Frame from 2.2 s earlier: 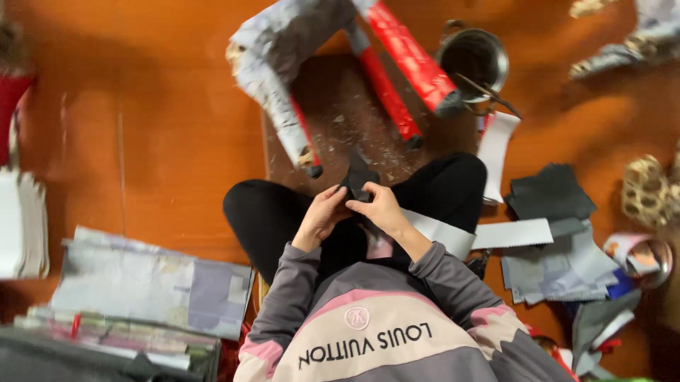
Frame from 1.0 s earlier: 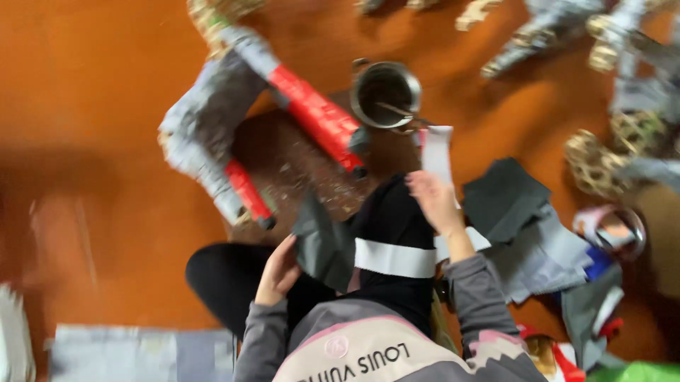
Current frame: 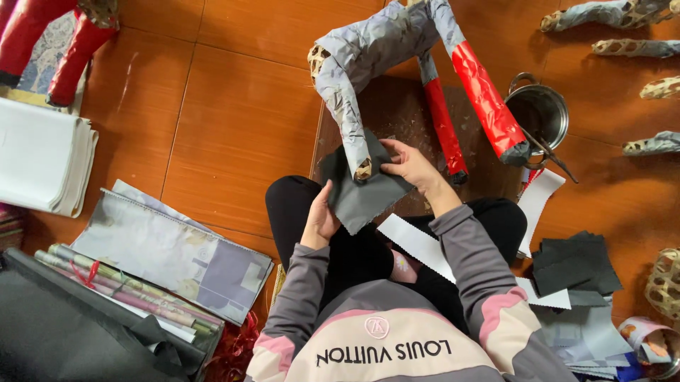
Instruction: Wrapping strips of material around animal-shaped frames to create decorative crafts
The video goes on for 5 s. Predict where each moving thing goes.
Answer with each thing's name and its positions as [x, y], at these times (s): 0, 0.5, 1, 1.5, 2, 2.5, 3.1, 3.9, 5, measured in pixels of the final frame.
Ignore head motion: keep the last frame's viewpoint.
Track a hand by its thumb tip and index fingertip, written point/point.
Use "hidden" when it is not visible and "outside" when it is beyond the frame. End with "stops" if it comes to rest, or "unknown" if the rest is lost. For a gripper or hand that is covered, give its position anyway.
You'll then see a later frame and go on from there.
paper-covered bamboo horse frame: [372, 45] [372, 45] [376, 47] [379, 48] [377, 57] [368, 56] [369, 58] [365, 57] [382, 55]
black paper square: [363, 191] [361, 178] [352, 167] [355, 163] [367, 184] [374, 179] [362, 174] [349, 177] [341, 175]
left hand: [336, 179]/[346, 181] [330, 171]/[352, 169] [367, 174]/[339, 165] [363, 154]/[353, 156] [369, 148]/[362, 149] [366, 154]/[362, 152] [363, 150]/[362, 150] [361, 151]/[356, 154] [344, 147]/[351, 157]
right hand: [379, 173]/[379, 143] [371, 209]/[366, 193] [364, 155]/[369, 155] [364, 146]/[368, 141] [369, 154]/[370, 150] [387, 197]/[389, 198] [369, 168]/[379, 146] [377, 174]/[372, 166] [516, 131]/[523, 123]

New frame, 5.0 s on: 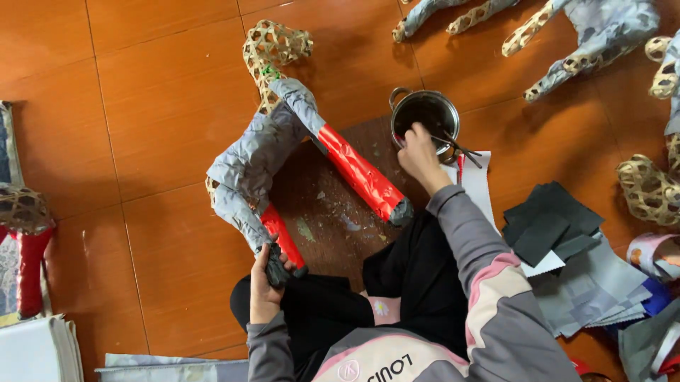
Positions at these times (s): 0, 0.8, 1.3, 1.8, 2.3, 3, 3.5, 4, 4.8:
paper-covered bamboo horse frame: [260, 149] [248, 157] [225, 175] [231, 167] [233, 167] [233, 181] [237, 181] [242, 179] [242, 181]
black paper square: [276, 267] [281, 263] [280, 280] [280, 280] [280, 280] [287, 277] [292, 276] [291, 279] [289, 284]
red paper strip with white back: [542, 264] [338, 234] [299, 246] [313, 236] [295, 239] [253, 272] [253, 282] [261, 253] [284, 245]
left hand: [264, 243]/[278, 246] [255, 244]/[279, 245] [229, 290]/[255, 275] [255, 266]/[261, 268] [258, 269]/[245, 260] [272, 261]/[245, 255] [261, 280]/[221, 279] [290, 241]/[268, 209] [274, 265]/[262, 256]
right hand: [407, 148]/[409, 139] [294, 246]/[277, 236] [256, 285]/[235, 282] [287, 254]/[292, 276] [284, 250]/[290, 241] [262, 251]/[264, 258] [261, 245]/[262, 247] [282, 254]/[277, 248] [296, 239]/[295, 237]

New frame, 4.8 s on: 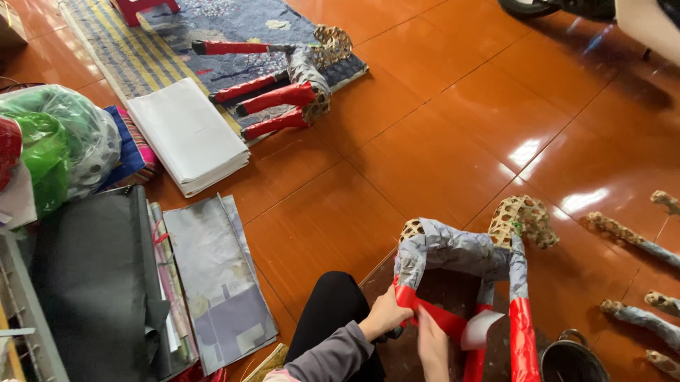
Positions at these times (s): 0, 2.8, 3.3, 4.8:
paper-covered bamboo horse frame: [457, 250] [487, 273] [475, 267] [471, 269]
black paper square: [394, 332] [408, 362] stops
red paper strip with white back: [430, 312] [407, 268] [426, 299] [394, 301]
left hand: [411, 311]/[400, 294] [418, 262]/[412, 237] [413, 295]/[420, 295] unknown
right hand: [423, 316]/[416, 312] [395, 304]/[418, 285] [432, 295]/[430, 296] [412, 271]/[401, 265]

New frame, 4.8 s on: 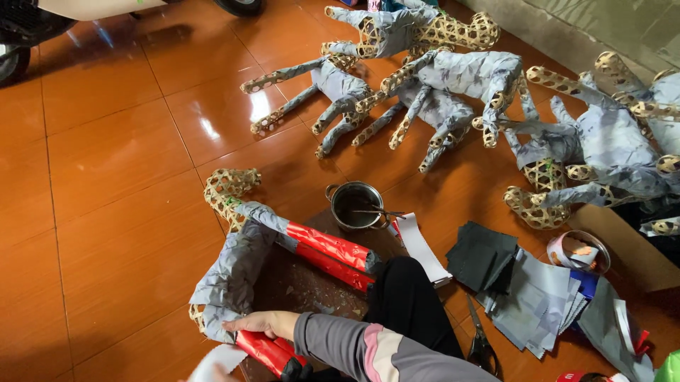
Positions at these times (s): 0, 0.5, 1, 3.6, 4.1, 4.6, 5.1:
red paper strip with white back: [253, 348] [248, 350] [267, 361] hidden hidden [254, 339] [257, 344]
wooden glue stick: [385, 212] [385, 212] [385, 212] [366, 194] [292, 263] [272, 316] [266, 327]
right hand: [222, 326]/[222, 327] [233, 330]/[235, 328] [229, 318]/[223, 319] [379, 222]/[379, 215] [328, 281]/[324, 279] [306, 318]/[303, 319] [303, 328]/[299, 328]

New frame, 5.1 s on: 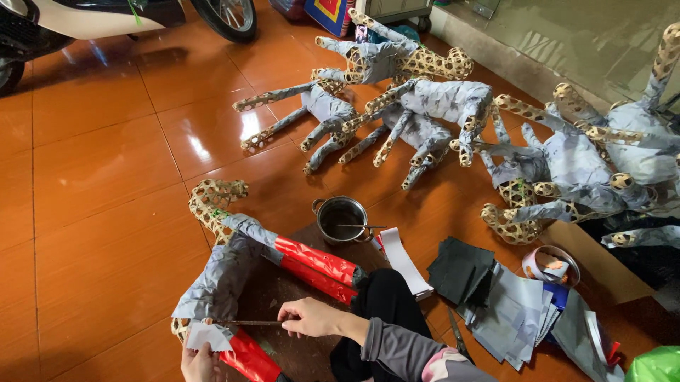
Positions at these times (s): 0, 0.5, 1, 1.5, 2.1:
left hand: [208, 343]/[192, 328] [208, 341]/[193, 327] [207, 343]/[192, 332] [208, 341]/[192, 327] [192, 336]/[188, 324]

